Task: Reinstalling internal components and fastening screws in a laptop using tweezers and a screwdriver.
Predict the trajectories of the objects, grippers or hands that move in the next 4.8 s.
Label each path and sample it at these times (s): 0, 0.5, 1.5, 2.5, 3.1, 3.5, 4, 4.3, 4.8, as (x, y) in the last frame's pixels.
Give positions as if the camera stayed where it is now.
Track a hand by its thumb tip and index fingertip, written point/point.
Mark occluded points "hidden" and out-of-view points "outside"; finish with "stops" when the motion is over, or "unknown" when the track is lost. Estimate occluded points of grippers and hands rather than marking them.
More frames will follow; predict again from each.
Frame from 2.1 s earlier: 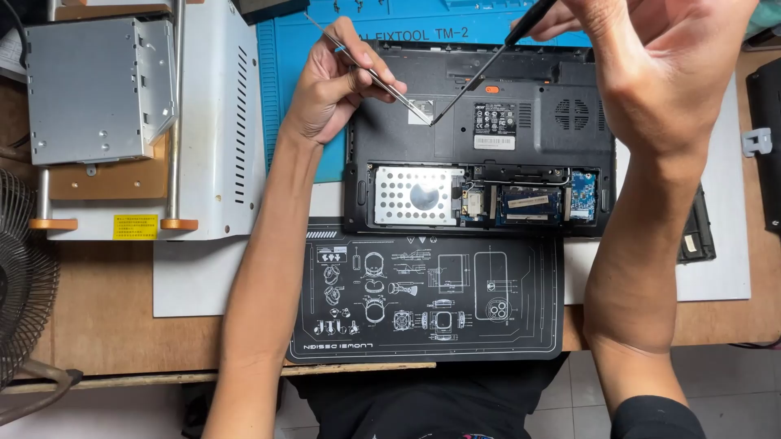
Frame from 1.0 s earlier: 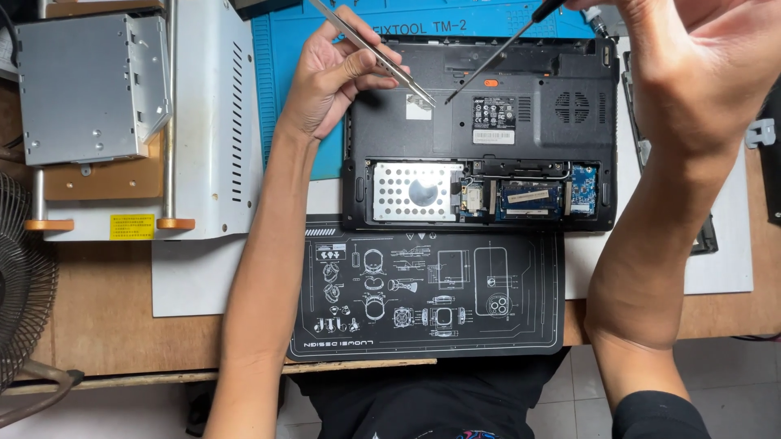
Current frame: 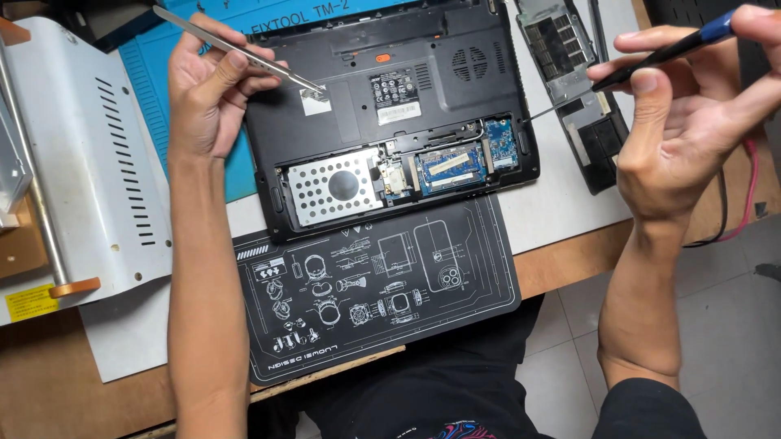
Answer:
black screwdriver with blue cap: (616, 78) (608, 78) (618, 81) (624, 140) (565, 157) stops
right hand: (655, 60)/(740, 24) (588, 62)/(688, 57) (657, 69)/(738, 43) (652, 131)/(731, 114) (581, 154)/(652, 142) (555, 165)/(645, 155) (585, 158)/(647, 149) (604, 138)/(656, 137) (592, 140)/(661, 137)

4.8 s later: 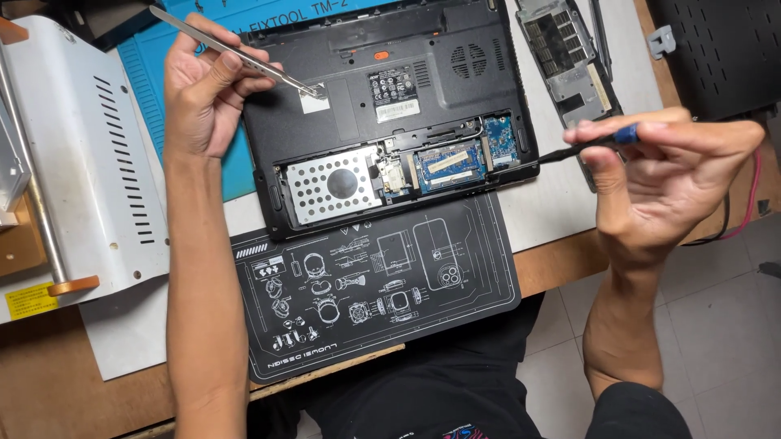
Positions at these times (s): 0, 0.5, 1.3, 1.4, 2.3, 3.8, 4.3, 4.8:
black screwdriver with blue cap: (558, 155) (556, 162) (611, 118) (619, 103) (595, 89) (576, 80) stops
right hand: (591, 137)/(661, 133) (558, 152)/(655, 141) (655, 97)/(737, 96) (661, 86)/(736, 83) (591, 63)/(687, 70) (631, 50)/(660, 40) (634, 52)/(668, 35) (623, 48)/(668, 32)

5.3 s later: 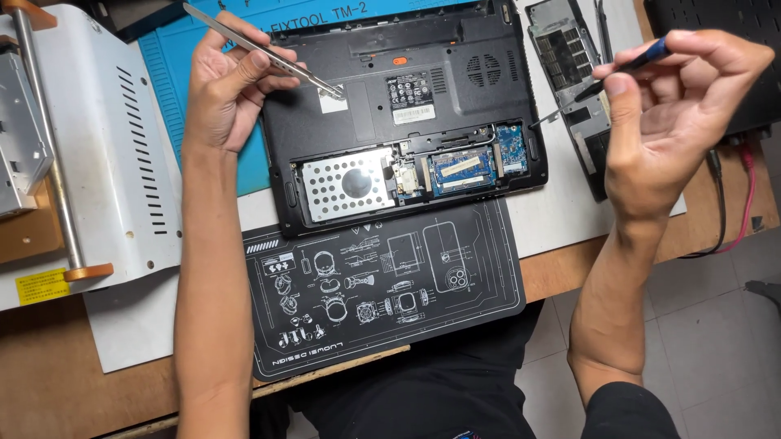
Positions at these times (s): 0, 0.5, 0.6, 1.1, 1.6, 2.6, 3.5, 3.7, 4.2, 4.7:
metal tweezers: (262, 51) (264, 50) (261, 49) (268, 48) (278, 58) (280, 59) (170, 37) (177, 37) (174, 38) (281, 28)
black screwdriver with blue cap: (596, 88) (631, 76) (623, 61) (464, 71) (453, 76) (449, 77) (462, 70) stops
left hand: (269, 54)/(261, 43) (272, 55)/(262, 41) (269, 54)/(262, 41) (277, 54)/(281, 41) (280, 56)/(289, 41) (281, 55)/(288, 45) (189, 23)/(181, 10) (193, 25)/(195, 25) (191, 27)/(190, 27) (223, 28)/outside
right hand: (621, 65)/(677, 48) (684, 47)/(760, 4) (692, 27)/outside (512, 50)/(514, 41) (495, 62)/(502, 52) (493, 66)/(500, 55) (509, 57)/(514, 53) (507, 57)/(513, 53) (506, 59)/(512, 53) (496, 66)/(519, 48)

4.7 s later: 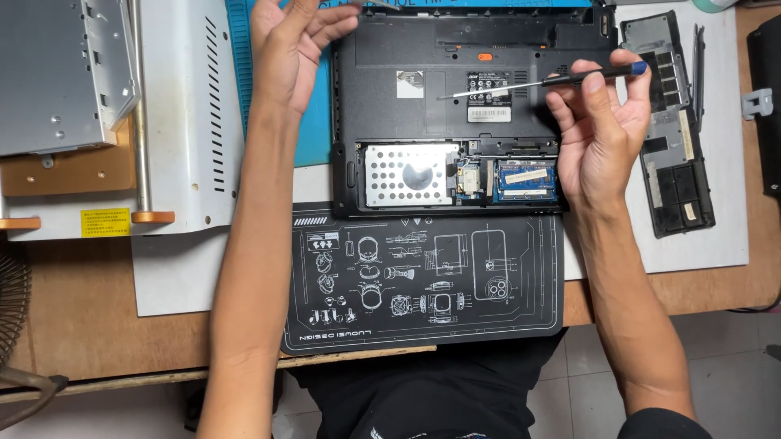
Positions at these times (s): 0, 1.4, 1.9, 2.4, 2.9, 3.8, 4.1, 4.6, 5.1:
metal tweezers: (372, 2) (368, 49) (368, 50) (366, 51) (336, 24) outside outside outside (387, 37)
black screwdriver with blue cap: (552, 82) (668, 109) (646, 122) (641, 116) (638, 68) (540, 91) (539, 94) (554, 98) (582, 96)
left hand: outside (364, 28)/(381, 15) stops
right hand: (593, 77)/(618, 63) (707, 88)/outside (656, 99)/(757, 95) (651, 95)/(748, 74) (661, 57)/(709, 42) (556, 109)/(590, 109) (558, 111)/(590, 112) (585, 115)/(623, 119) (621, 98)/(655, 98)

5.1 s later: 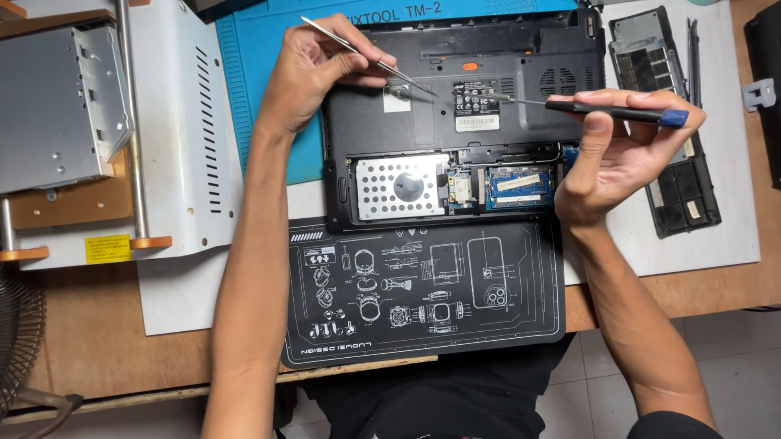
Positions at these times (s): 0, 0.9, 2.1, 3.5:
metal tweezers: (369, 57) (370, 101) (374, 75) hidden
black screwdriver with blue cap: (561, 106) (538, 122) stops
left hand: (374, 55)/(374, 62) (381, 114)/(385, 107) (373, 63)/(368, 57) outside/(245, 41)
right hand: (600, 107)/(634, 106) (579, 111)/(609, 101) (587, 111)/(620, 104) (580, 112)/(614, 111)

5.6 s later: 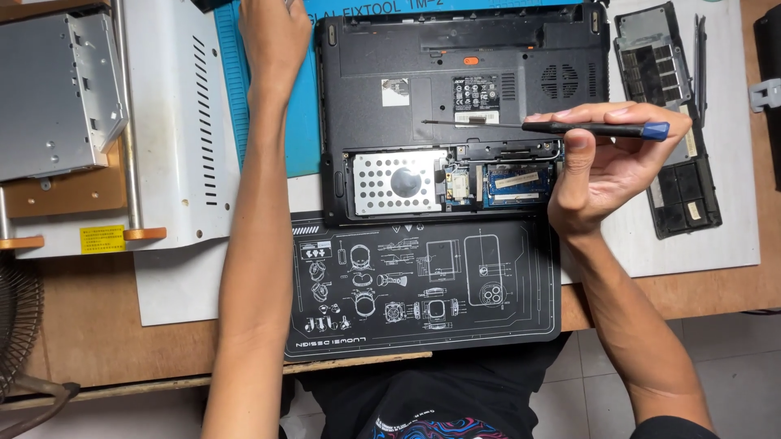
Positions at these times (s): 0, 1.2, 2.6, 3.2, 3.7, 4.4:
black screwdriver with blue cap: (539, 127) (601, 104) (634, 127) (632, 124) (621, 123) (619, 112)
left hand: (290, 3)/outside (318, 11)/(317, 2) (310, 18)/outside (308, 19)/outside (311, 23)/outside (310, 21)/outside
right hand: (580, 121)/(618, 122) (682, 82)/outside (672, 108)/(747, 97) (680, 104)/(746, 101) (683, 103)/(733, 83) (655, 85)/(700, 81)

